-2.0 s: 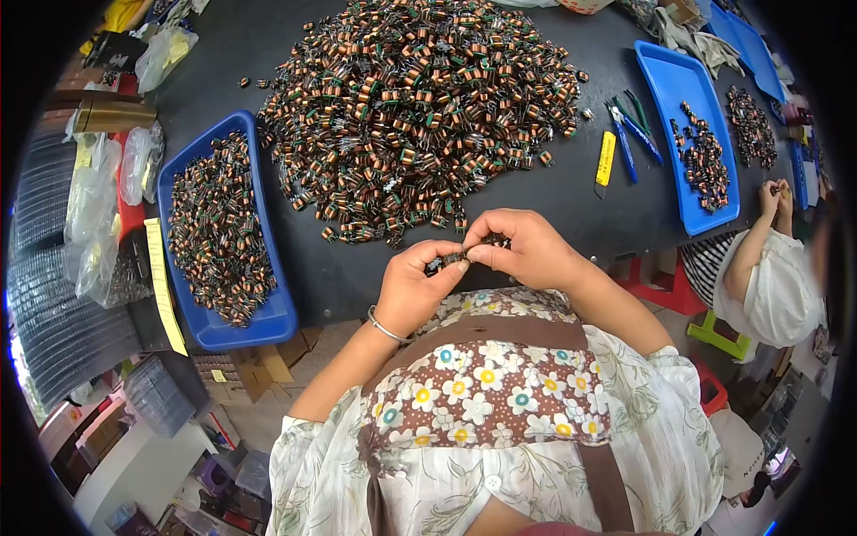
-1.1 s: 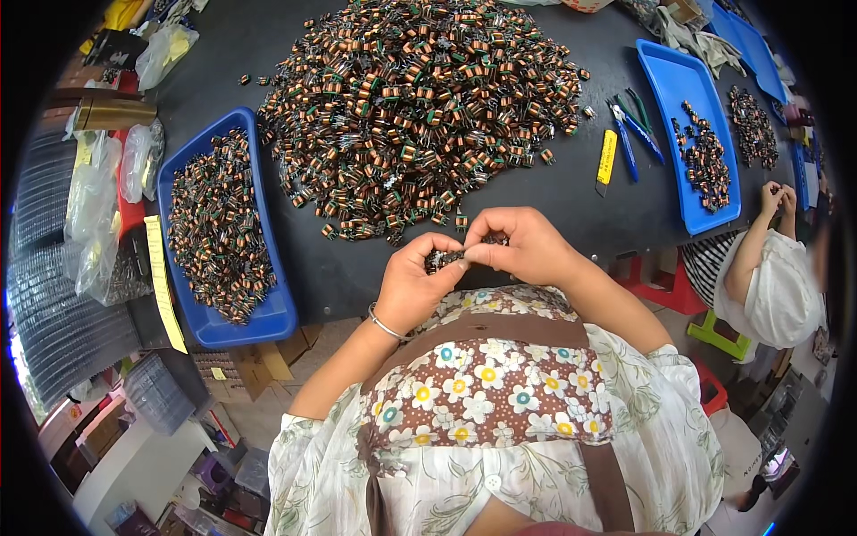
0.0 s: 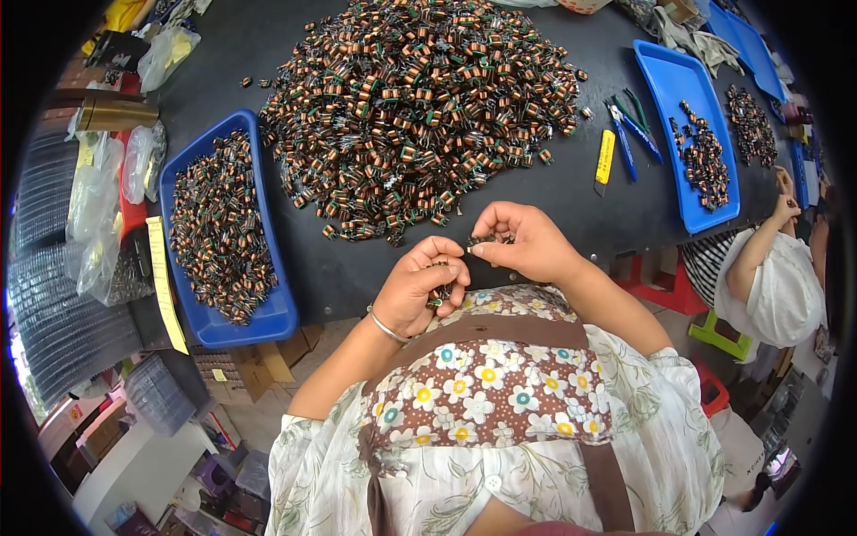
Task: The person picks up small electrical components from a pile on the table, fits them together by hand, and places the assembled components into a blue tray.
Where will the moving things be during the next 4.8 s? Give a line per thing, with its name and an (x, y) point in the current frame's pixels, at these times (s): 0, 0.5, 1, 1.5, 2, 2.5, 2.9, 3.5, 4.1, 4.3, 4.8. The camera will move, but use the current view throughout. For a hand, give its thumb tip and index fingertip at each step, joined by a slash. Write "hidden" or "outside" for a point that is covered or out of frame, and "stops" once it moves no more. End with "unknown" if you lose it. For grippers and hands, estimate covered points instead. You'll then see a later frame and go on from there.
bunch of copper coil components: (439, 288) (437, 288) (178, 276) hidden hidden hidden hidden hidden hidden hidden hidden
bunch of copper coil components: hidden hidden hidden hidden hidden hidden hidden (451, 272) (470, 261) (464, 261) (460, 259)
copper coil component: hidden hidden hidden hidden hidden (534, 206) (527, 240) hidden hidden hidden hidden
left hand: (455, 262)/(458, 256) (441, 253)/(456, 270) (149, 262)/(159, 241) (439, 248)/(437, 211) (482, 277)/(489, 237) (439, 255)/(456, 233) (447, 259)/(449, 246) (466, 278)/(461, 264) (474, 264)/(475, 256) (471, 266)/(471, 257) (454, 260)/(448, 251)
right hand: (477, 251)/(479, 238) (478, 227)/(474, 220) (467, 220)/(475, 216) (560, 257)/(550, 254) (553, 199)/(551, 189) (539, 219)/(543, 205) (531, 241)/(522, 227) (516, 224)/(513, 213) (492, 260)/(490, 253) (492, 241)/(486, 233) (514, 230)/(517, 221)

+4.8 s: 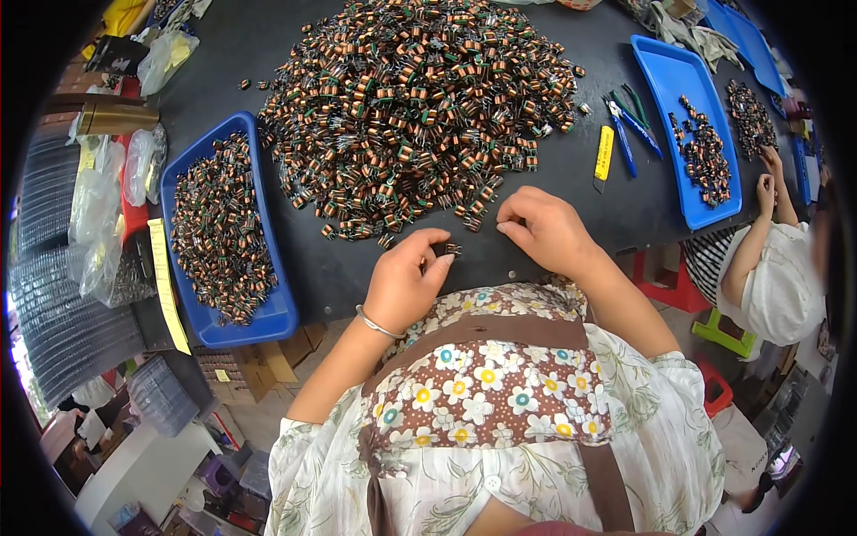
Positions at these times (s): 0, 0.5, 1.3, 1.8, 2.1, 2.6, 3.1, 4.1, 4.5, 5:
bunch of copper coil components: (453, 256) (449, 254) (453, 258) (451, 269) (445, 266) (444, 264) (431, 261) (438, 263) (440, 264) (434, 303)
left hand: (447, 257)/(441, 249) (446, 254)/(454, 245) (456, 262)/(461, 258) (465, 266)/(466, 262) (454, 267)/(453, 260) (463, 268)/(458, 258) (448, 261)/(441, 250) (463, 270)/(456, 259) (459, 268)/(452, 259) (433, 263)/(439, 298)
right hand: (507, 227)/(510, 218) (497, 225)/(498, 215) (491, 219)/(496, 201) (479, 273)/(467, 259) (471, 241)/(477, 221) (468, 258)/(468, 249) (475, 251)/(473, 234) (468, 267)/(462, 257) (496, 207)/(499, 194) (494, 207)/(495, 191)

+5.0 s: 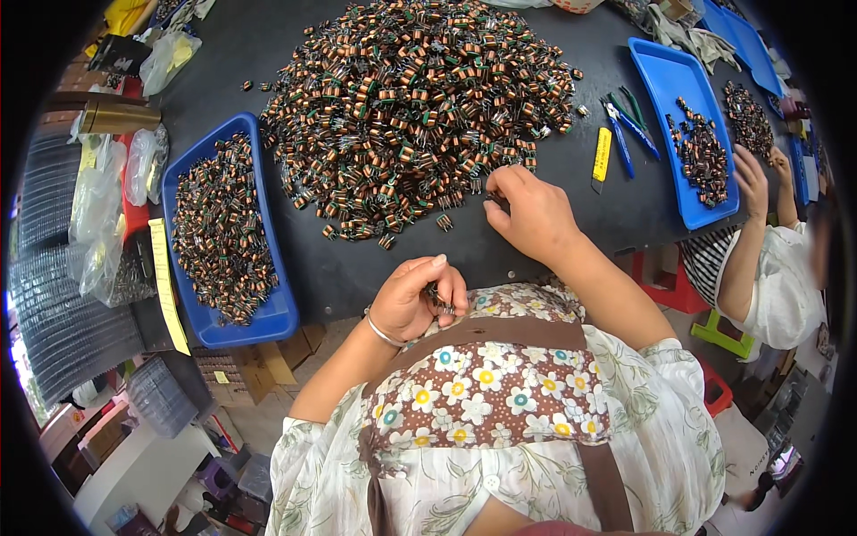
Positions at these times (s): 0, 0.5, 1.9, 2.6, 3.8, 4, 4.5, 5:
bunch of copper coil components: (437, 296) (458, 269) (453, 286) (454, 263) (454, 256) (455, 262) (450, 305) (472, 301)
left hand: (435, 257)/(442, 291) (466, 257)/(472, 250) (467, 258)/(469, 256) (471, 262)/(469, 257) (468, 254)/(465, 248) (471, 263)/(470, 256) (442, 271)/(459, 294) (498, 310)/(500, 321)
right hand: (495, 204)/(496, 188) (489, 244)/(487, 235) (506, 247)/(506, 231) (519, 223)/(522, 212) (476, 265)/(475, 245) (482, 269)/(473, 249) (503, 200)/(502, 184) (494, 221)/(492, 205)

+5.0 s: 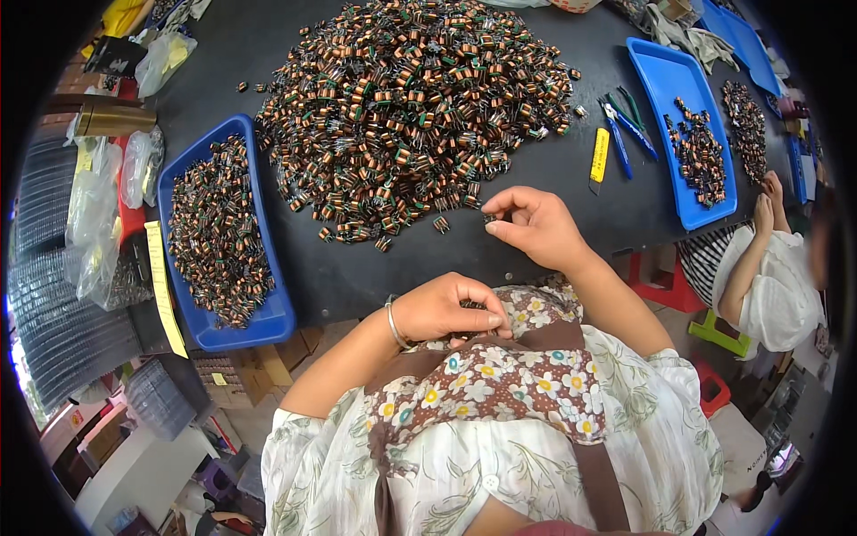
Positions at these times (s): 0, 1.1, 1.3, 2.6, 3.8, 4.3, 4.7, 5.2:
bunch of copper coil components: (469, 308) (386, 268) hidden hidden hidden hidden hidden hidden
bunch of copper coil components: hidden hidden hidden hidden (470, 245) (473, 255) (469, 257) (460, 261)
left hand: (496, 317)/(498, 328) (382, 230)/(402, 240) (177, 223)/(195, 213) outside (467, 251)/(473, 237) (473, 262)/(479, 251) (476, 261)/(476, 256) (474, 265)/(471, 260)
right hand: (490, 226)/(489, 210) (725, 508)/outside (719, 490)/outside (702, 523)/outside (543, 196)/(533, 179) (530, 207)/(525, 198) (507, 250)/(502, 240) (498, 221)/(490, 211)

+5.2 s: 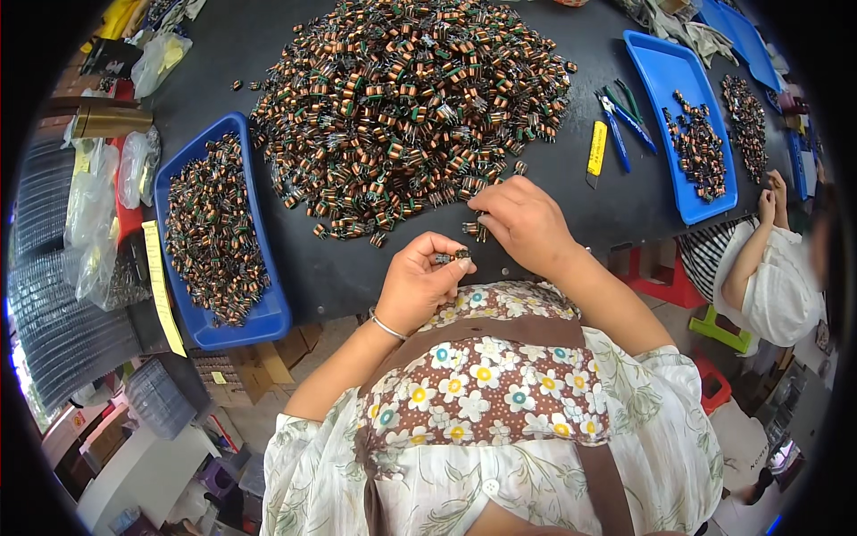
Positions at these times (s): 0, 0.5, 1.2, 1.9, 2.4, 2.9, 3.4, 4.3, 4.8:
bunch of copper coil components: (450, 256) (454, 253) (446, 256) (446, 262) (452, 261) (447, 255) (448, 255) (438, 254) (423, 268)
left hand: (465, 260)/(462, 255) (467, 255)/(463, 247) (462, 257)/(458, 248) (460, 265)/(453, 255) (470, 264)/(467, 256) (463, 258)/(460, 249) (462, 259)/(455, 248) (457, 259)/(448, 249) (444, 272)/(435, 260)
right hand: (490, 215)/(481, 204) (481, 243)/(474, 232) (475, 252)/(468, 245) (484, 260)/(482, 251) (498, 197)/(501, 187) (488, 243)/(485, 229) (487, 194)/(484, 184) (472, 211)/(469, 204) (454, 245)/(452, 236)

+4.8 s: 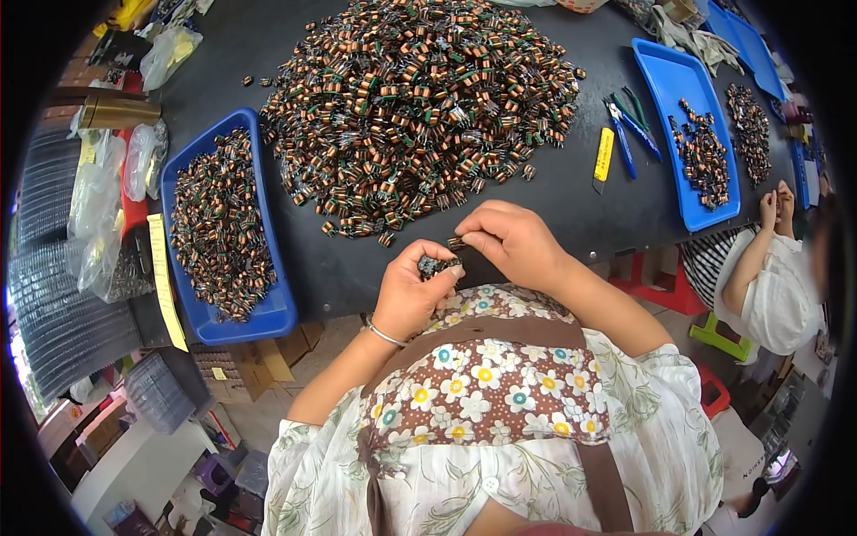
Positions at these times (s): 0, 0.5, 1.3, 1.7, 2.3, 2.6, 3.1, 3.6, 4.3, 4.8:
bunch of copper coil components: (438, 267) (438, 265) (445, 290) (458, 272) (457, 257) (461, 253) (453, 249) (460, 250) (462, 285) (463, 283)
left hand: (458, 271)/(449, 259) (454, 270)/(445, 257) (462, 262)/(469, 250) (480, 270)/(481, 261) (474, 254)/(471, 251) (478, 255)/(476, 248) (468, 247)/(465, 241) (476, 252)/(470, 243) (471, 264)/(477, 265) (466, 249)/(485, 263)
right hand: (469, 244)/(468, 236) (470, 254)/(478, 250) (495, 254)/(492, 243) (487, 256)/(487, 249) (511, 207)/(511, 193) (492, 253)/(488, 242) (492, 225)/(493, 210) (515, 183)/(516, 163) (499, 225)/(492, 208) (510, 183)/(507, 171)

